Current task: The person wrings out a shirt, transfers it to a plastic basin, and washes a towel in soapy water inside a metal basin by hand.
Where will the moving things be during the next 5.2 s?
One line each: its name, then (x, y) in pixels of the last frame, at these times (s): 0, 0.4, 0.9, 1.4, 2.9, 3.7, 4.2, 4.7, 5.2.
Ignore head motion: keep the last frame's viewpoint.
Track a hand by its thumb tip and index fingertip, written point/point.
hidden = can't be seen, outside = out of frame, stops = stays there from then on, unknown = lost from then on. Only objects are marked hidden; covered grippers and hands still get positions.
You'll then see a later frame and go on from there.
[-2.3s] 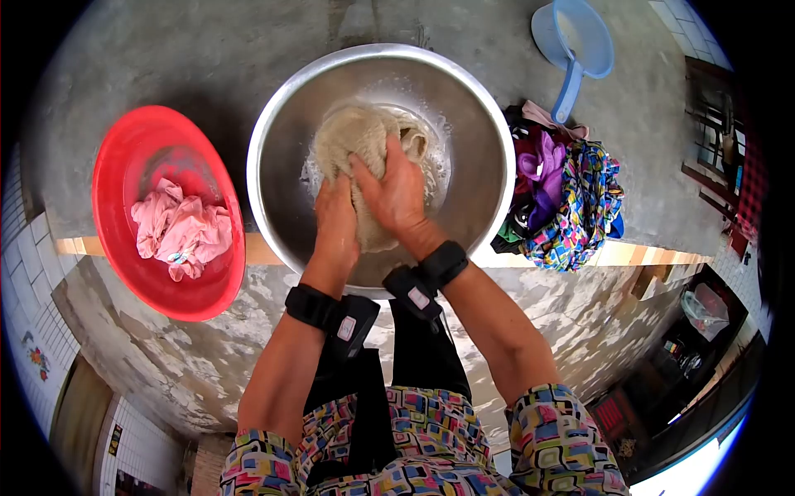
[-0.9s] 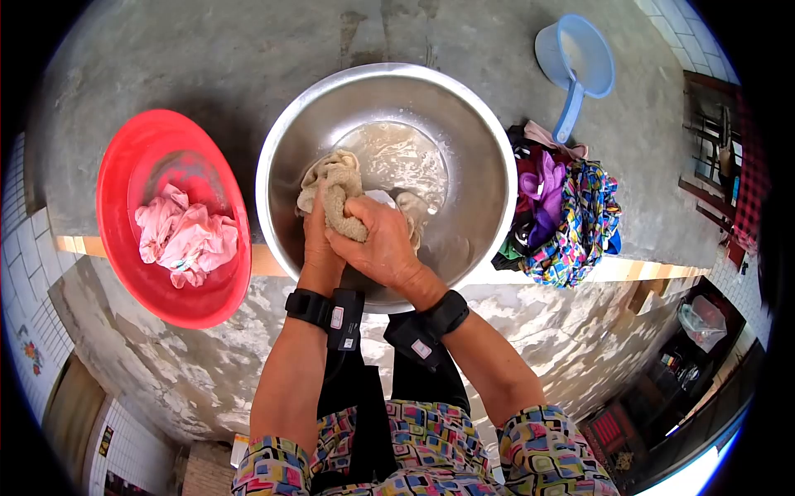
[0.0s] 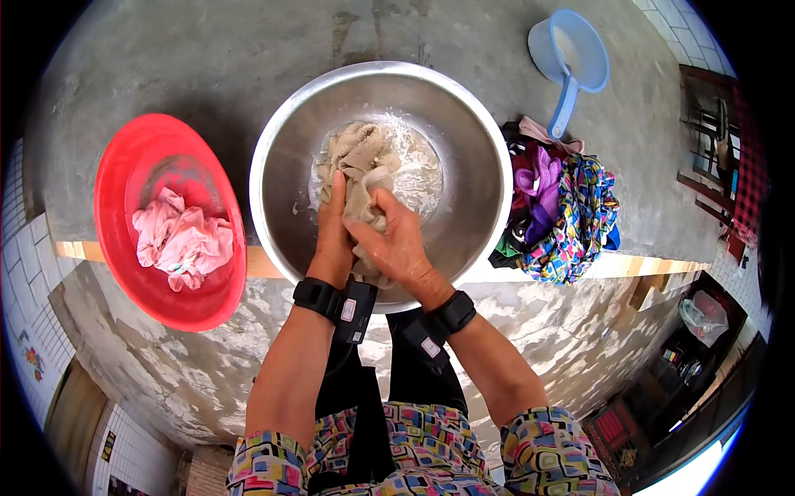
beige towel: (361, 180) (370, 181) (350, 194) (362, 192) (374, 179) (373, 154) (380, 175) (378, 166) (375, 166)
left hand: (342, 172)/(363, 176) (328, 182)/(328, 173) (328, 180)/(348, 173) (324, 189)/(317, 183) (323, 175)/(321, 166) (367, 173)/(357, 145) (355, 173)/(346, 155) (362, 136)/(349, 123) (358, 147)/(349, 124)
right hand: (352, 210)/(370, 192) (434, 193)/(447, 168) (335, 203)/(360, 175) (396, 170)/(404, 138) (425, 147)/(439, 137) (372, 163)/(391, 138) (387, 175)/(406, 149) (394, 151)/(404, 143) (382, 133)/(393, 120)

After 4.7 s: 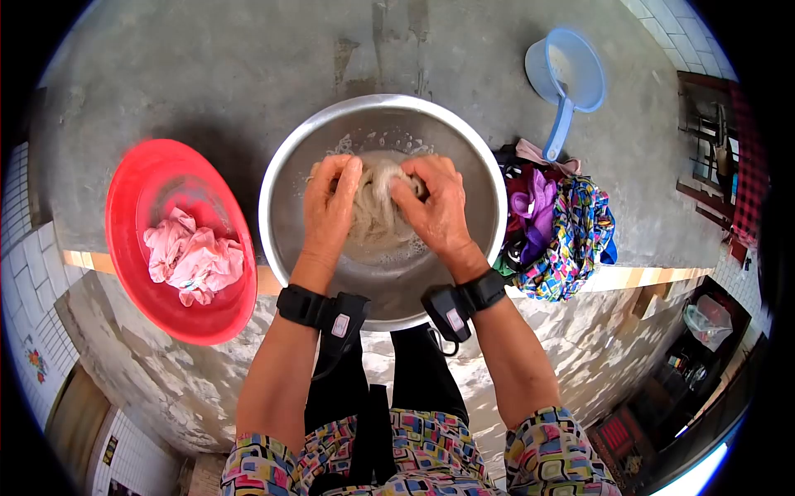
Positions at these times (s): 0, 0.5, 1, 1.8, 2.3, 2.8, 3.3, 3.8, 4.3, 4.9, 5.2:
beige towel: (379, 196) (377, 193) (378, 199) (380, 212) (369, 191) (375, 199) (378, 193) (372, 195) (367, 184) (374, 201) (378, 188)
left hand: (363, 169)/(351, 155) (360, 174)/(352, 152) (368, 180)/(360, 162) (364, 179)/(358, 167) (363, 186)/(352, 172) (369, 201)/(350, 173) (363, 187)/(350, 165) (357, 165)/(348, 147) (353, 185)/(346, 168) (367, 193)/(358, 168) (362, 165)/(360, 162)
right hand: (393, 182)/(403, 174) (383, 161)/(393, 148) (376, 178)/(385, 151) (370, 171)/(380, 170) (369, 183)/(386, 156) (388, 203)/(396, 167) (386, 175)/(390, 161) (368, 146)/(386, 147) (362, 169)/(371, 158) (384, 181)/(394, 159) (383, 153)/(393, 139)

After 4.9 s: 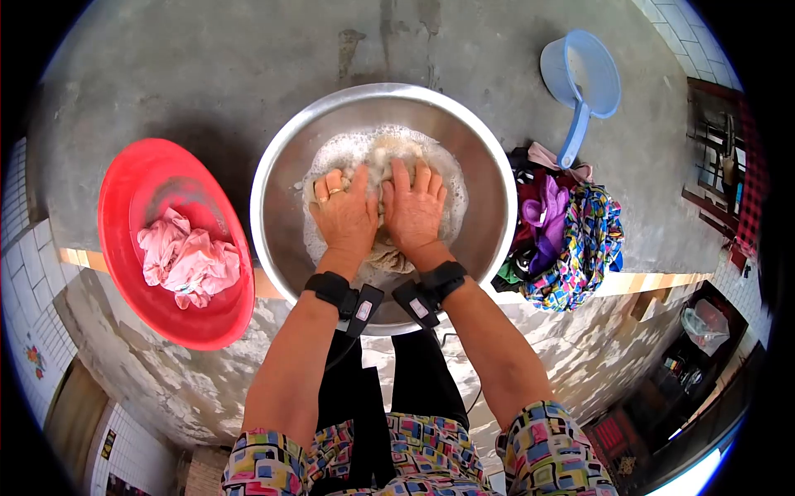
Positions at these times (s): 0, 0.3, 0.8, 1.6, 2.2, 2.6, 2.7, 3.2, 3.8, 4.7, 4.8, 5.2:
beige towel: (379, 205) (385, 193) (374, 198) (379, 192) (369, 184) (374, 190) (372, 191) (376, 189) (388, 197) (378, 198) (374, 191) (358, 200)
left hand: (372, 195)/(363, 169) (368, 168)/(365, 164) (357, 179)/(352, 160) (361, 165)/(356, 154) (354, 156)/(343, 152) (362, 197)/(356, 169) (354, 177)/(350, 159) (360, 188)/(349, 166) (365, 201)/(346, 172) (337, 207)/(330, 188) (325, 211)/(314, 194) (322, 195)/(339, 189)
right hand: (390, 184)/(401, 160) (391, 155)/(402, 140) (371, 157)/(384, 139) (384, 147)/(396, 145) (372, 136)/(385, 127) (370, 177)/(380, 158) (361, 153)/(370, 141) (380, 183)/(390, 164) (402, 196)/(416, 163) (410, 175)/(427, 136) (407, 185)/(439, 141) (350, 220)/(381, 190)

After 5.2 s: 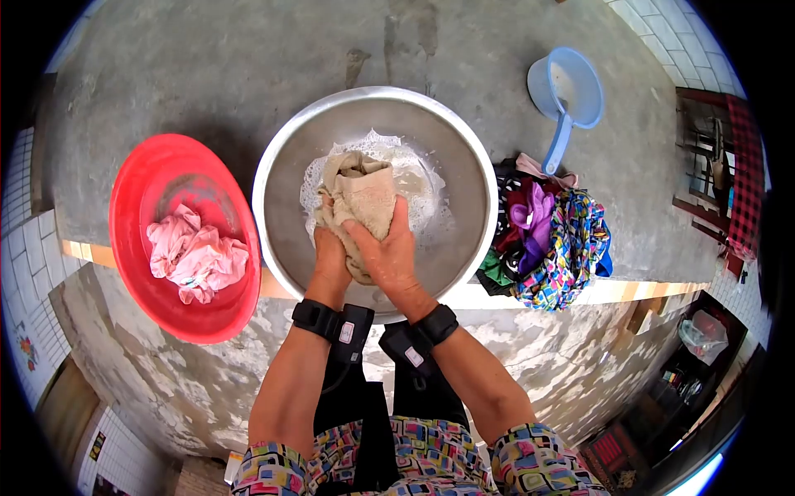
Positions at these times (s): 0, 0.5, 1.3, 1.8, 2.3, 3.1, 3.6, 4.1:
beige towel: (360, 201) (366, 206) (368, 203) (361, 224) (371, 222) (371, 216) (370, 233) (350, 224)
left hand: (328, 195)/(342, 193) (327, 218)/(313, 203) (318, 204)/(314, 196) (332, 195)/(352, 191) (327, 208)/(328, 203) (318, 198)/(323, 190) (338, 191)/(350, 196) (311, 189)/(328, 186)
right hand: (353, 215)/(381, 191) (388, 195)/(399, 151) (397, 190)/(417, 173) (334, 214)/(347, 197) (388, 220)/(404, 181) (409, 178)/(420, 177) (345, 208)/(358, 207) (363, 223)/(376, 221)

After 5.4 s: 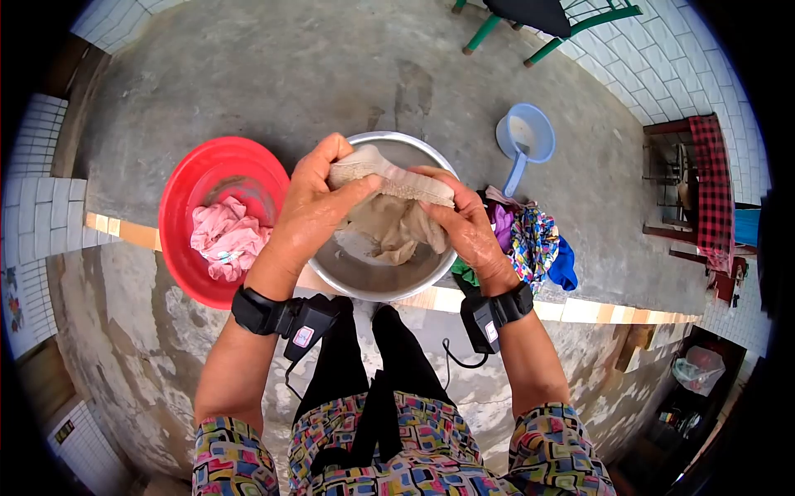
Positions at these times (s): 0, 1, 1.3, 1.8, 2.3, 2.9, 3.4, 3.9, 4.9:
beige towel: (390, 198) (418, 212) (392, 199) (381, 207) (382, 221) (382, 212) (385, 231) (387, 211) (379, 204)
left hand: (383, 179)/(361, 173) (379, 163)/(424, 161) (390, 186)/(406, 179) (385, 199)/(395, 194) (406, 259)/(399, 236) (360, 195)/(381, 201) (369, 222)/(397, 229) (366, 200)/(383, 209) (362, 213)/(372, 213)
right hand: (422, 196)/(413, 174) (417, 215)/(427, 197) (403, 185)/(413, 178) (395, 207)/(397, 192) (391, 193)/(376, 207) (364, 221)/(372, 206) (385, 197)/(373, 203) (371, 218)/(370, 216) (362, 215)/(366, 207)

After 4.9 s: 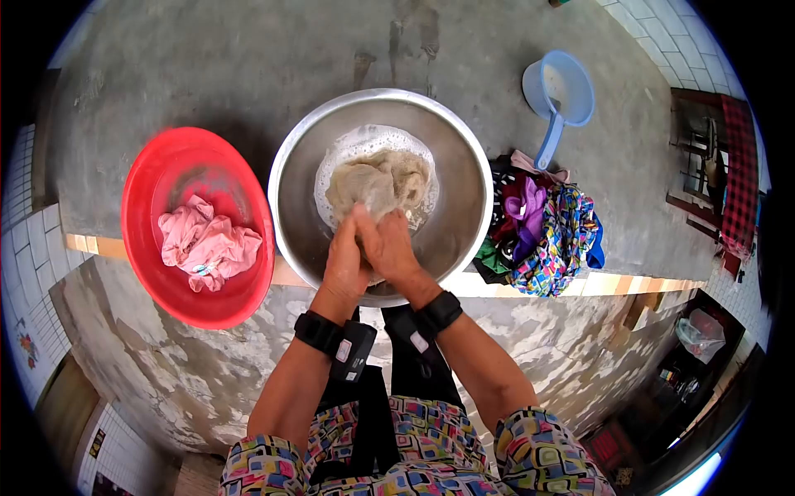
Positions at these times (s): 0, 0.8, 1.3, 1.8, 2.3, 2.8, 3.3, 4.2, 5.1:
beige towel: (378, 192) (386, 193) (379, 213) (379, 202) (377, 214) (371, 207) (378, 214) (371, 227) (357, 195)
left hand: (355, 209)/(369, 202) (360, 201)/(362, 189) (363, 204)/(365, 196) (372, 218)/(374, 203) (370, 211)/(378, 200) (359, 198)/(370, 191) (374, 204)/(370, 191) (349, 183)/(357, 177) (305, 141)/(330, 127)
right hand: (356, 214)/(360, 196) (362, 207)/(368, 214) (378, 183)/(381, 201) (349, 221)/(363, 234) (388, 181)/(388, 202) (379, 194)/(380, 188) (382, 183)/(384, 175) (363, 182)/(364, 169) (366, 259)/(391, 184)

